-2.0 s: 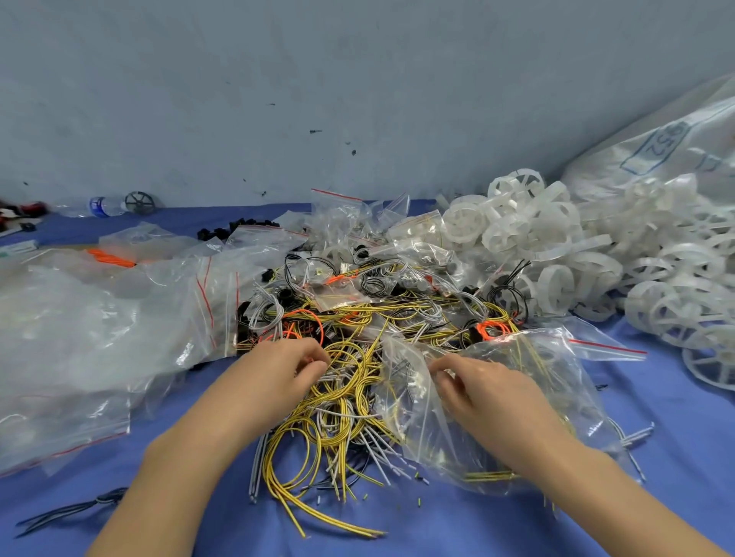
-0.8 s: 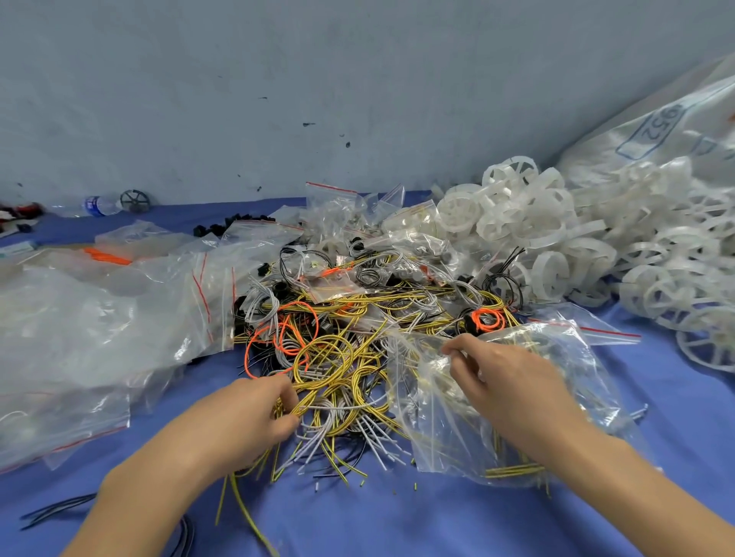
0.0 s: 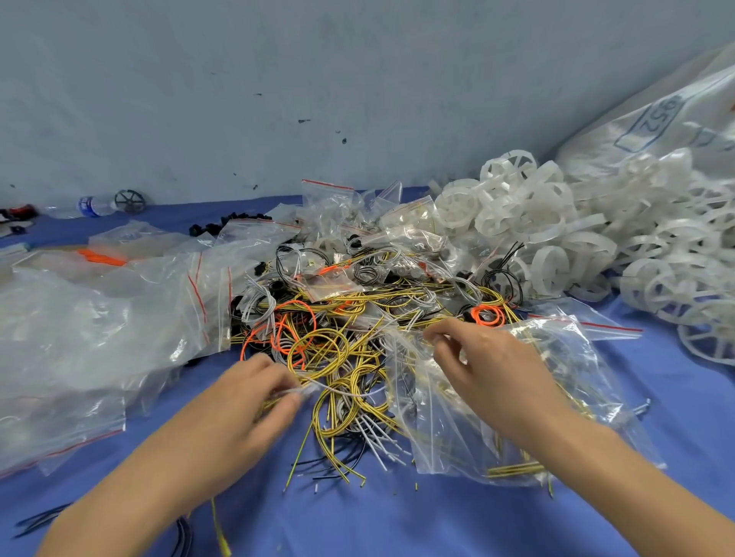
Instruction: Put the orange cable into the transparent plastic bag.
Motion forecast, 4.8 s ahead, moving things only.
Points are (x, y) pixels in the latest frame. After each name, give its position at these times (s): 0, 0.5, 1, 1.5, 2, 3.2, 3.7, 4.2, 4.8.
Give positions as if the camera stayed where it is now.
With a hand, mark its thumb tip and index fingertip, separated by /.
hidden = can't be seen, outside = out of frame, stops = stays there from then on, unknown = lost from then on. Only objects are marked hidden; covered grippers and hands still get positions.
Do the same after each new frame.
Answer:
large transparent plastic bag: (496, 404) (519, 406) (519, 406) (519, 406) (519, 406) (529, 410) (527, 414) (491, 418) (493, 410)
coiled light grey cable: (299, 393) (370, 319) (419, 322) (425, 316) (430, 331) hidden hidden (564, 441) (566, 437)
left hand: (305, 397)/(300, 409) (347, 322)/(365, 322) (373, 307)/(380, 293) (383, 311)/(395, 327) (389, 333)/(411, 337) (426, 404)/(446, 405) unknown
right hand: (437, 336)/(421, 334) (366, 327)/(349, 301) (396, 325)/(397, 351) (412, 311)/(394, 323) (415, 332)/(404, 340) (422, 368)/(413, 374) (414, 384)/(397, 389) (509, 290)/(482, 281) (488, 302)/(466, 294)

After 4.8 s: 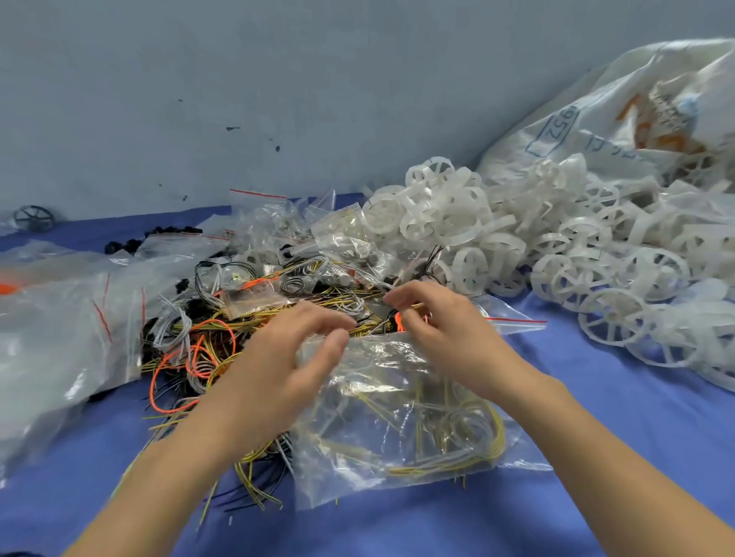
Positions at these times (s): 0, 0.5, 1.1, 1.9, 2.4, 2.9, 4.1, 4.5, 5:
large transparent plastic bag: (400, 416) (397, 427) (395, 433) (397, 424) (396, 432) (395, 431) (378, 433) stops
knotted orange cable: (401, 320) (402, 321) (398, 327) (417, 317) (414, 333) (411, 285) (405, 276) (395, 278) (399, 280)
long yellow cable bundle: (409, 300) (409, 300) (409, 300) (409, 300) (409, 300) hidden (398, 321) (405, 329) (402, 332)
left hand: (349, 336)/(359, 331) (337, 377)/(354, 367) (325, 375)/(341, 369) (330, 376)/(346, 369) (340, 383)/(356, 376) (346, 390)/(361, 385) (390, 312)/(401, 314) (410, 320)/(413, 319) (402, 321)/(404, 333)
right hand: (403, 307)/(383, 301) (419, 307)/(410, 304) (408, 322)/(414, 322) (429, 307)/(422, 309) (426, 326)/(415, 308) (411, 272)/(407, 267) (398, 267)/(393, 263) (388, 273)/(383, 269) (392, 275)/(390, 270)

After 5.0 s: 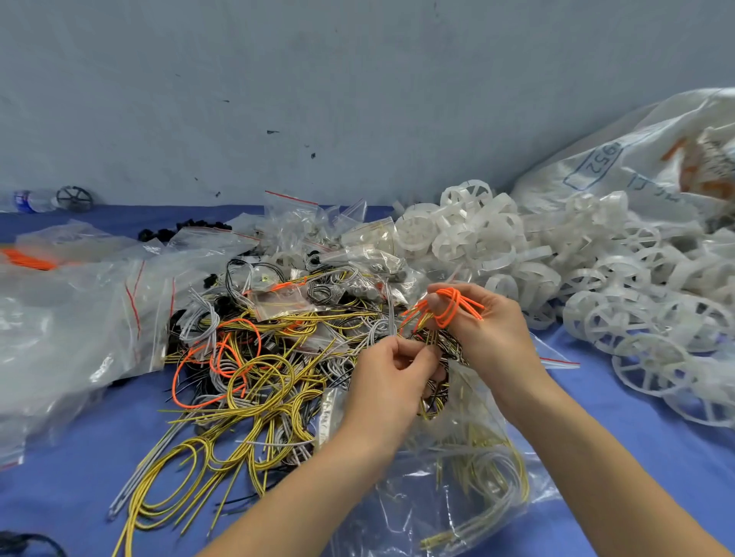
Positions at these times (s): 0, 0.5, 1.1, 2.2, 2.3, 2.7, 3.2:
knotted orange cable: (448, 306) (476, 281) (454, 297) (407, 312) (399, 322) (373, 342) (326, 345)
long yellow cable bundle: (436, 356) (431, 327) (443, 394) hidden hidden hidden (435, 343)
left hand: (433, 344)/(434, 357) (399, 317)/(406, 319) (414, 331)/(423, 344) (403, 312)/(404, 298) (407, 326)/(407, 347) (363, 328)/(364, 328) (302, 327)/(308, 332)
right hand: (429, 296)/(426, 291) (462, 271)/(457, 264) (441, 288)/(438, 283) (412, 320)/(392, 295) (404, 327)/(384, 300) (371, 336)/(368, 330) (348, 347)/(334, 363)

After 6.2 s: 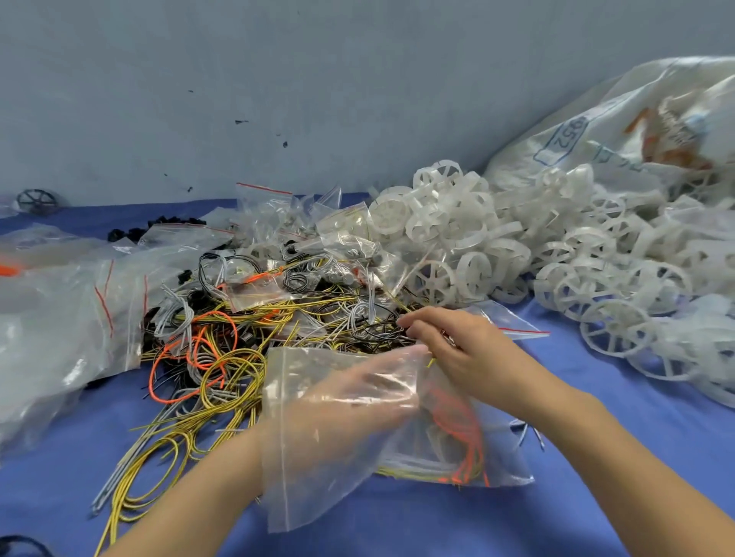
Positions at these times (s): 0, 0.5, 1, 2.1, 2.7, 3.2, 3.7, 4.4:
large transparent plastic bag: hidden hidden hidden (360, 406) (389, 388) stops
knotted orange cable: hidden hidden hidden (422, 430) (460, 396) stops
small clear plastic pouch: (256, 294) (256, 294) (256, 294) (256, 294) (261, 296) (261, 289) (247, 282) (273, 300)

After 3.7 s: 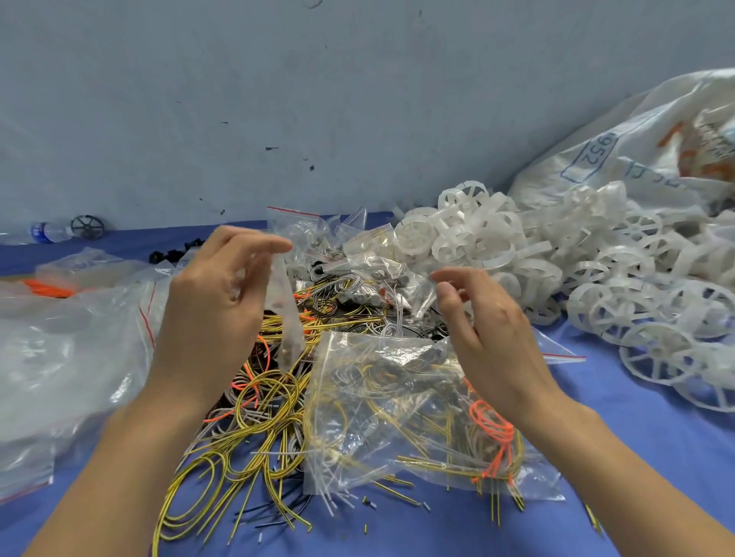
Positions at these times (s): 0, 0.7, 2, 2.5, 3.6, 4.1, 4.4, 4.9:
large transparent plastic bag: (423, 413) (423, 413) (423, 413) (418, 423) (437, 441) (436, 449) (427, 455) (395, 434)
knotted orange cable: (491, 430) (491, 430) (491, 430) (491, 430) (491, 430) (491, 430) (491, 430) (494, 454)
small clear plastic pouch: (284, 308) (314, 325) (269, 393) (320, 408) hidden hidden hidden hidden
left hand: (272, 255)/(288, 243) (273, 258)/(266, 236) (241, 363)/(283, 362) (318, 375)/(356, 371) unknown
right hand: (442, 284)/(431, 280) (356, 362)/(338, 346) (357, 383)/(327, 343) (358, 385)/(327, 377) (341, 379)/(328, 394) (333, 399)/(316, 415) (347, 388)/(320, 384) (508, 299)/(479, 278)

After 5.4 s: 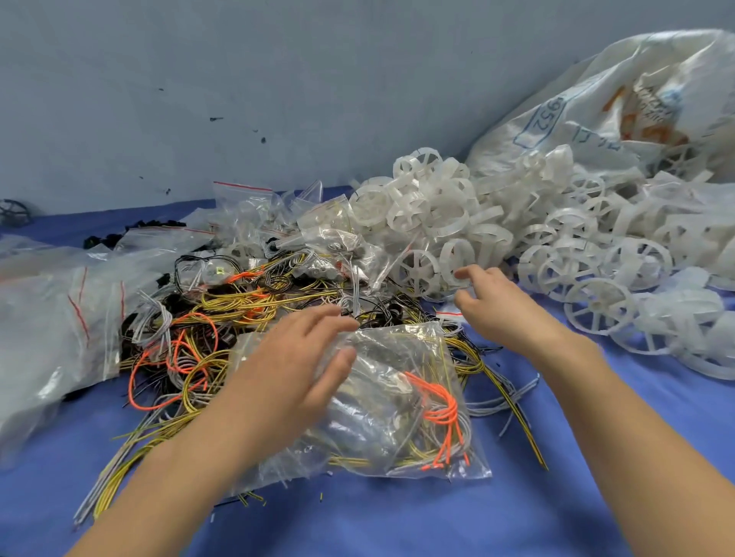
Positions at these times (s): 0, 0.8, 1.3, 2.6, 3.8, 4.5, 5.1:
large transparent plastic bag: (362, 402) (364, 409) (359, 404) (359, 404) (353, 394) (337, 398) hidden
white plastic disc wheel: (457, 261) (454, 253) (452, 238) (152, 325) (177, 370) hidden hidden
white spoked plastic wheel: (417, 271) (417, 271) (422, 255) (424, 286) stops
left hand: (352, 351)/(361, 319) (330, 353)/(342, 326) (306, 324)/(319, 300) (118, 327)/(135, 352) (151, 378)/(164, 406) (271, 394)/(259, 412) unknown
right hand: (460, 290)/(456, 272) (435, 277)/(428, 267) (427, 234)/(421, 218) (268, 418)/(176, 410) (241, 409)/(236, 406) (244, 379)/(217, 387) unknown

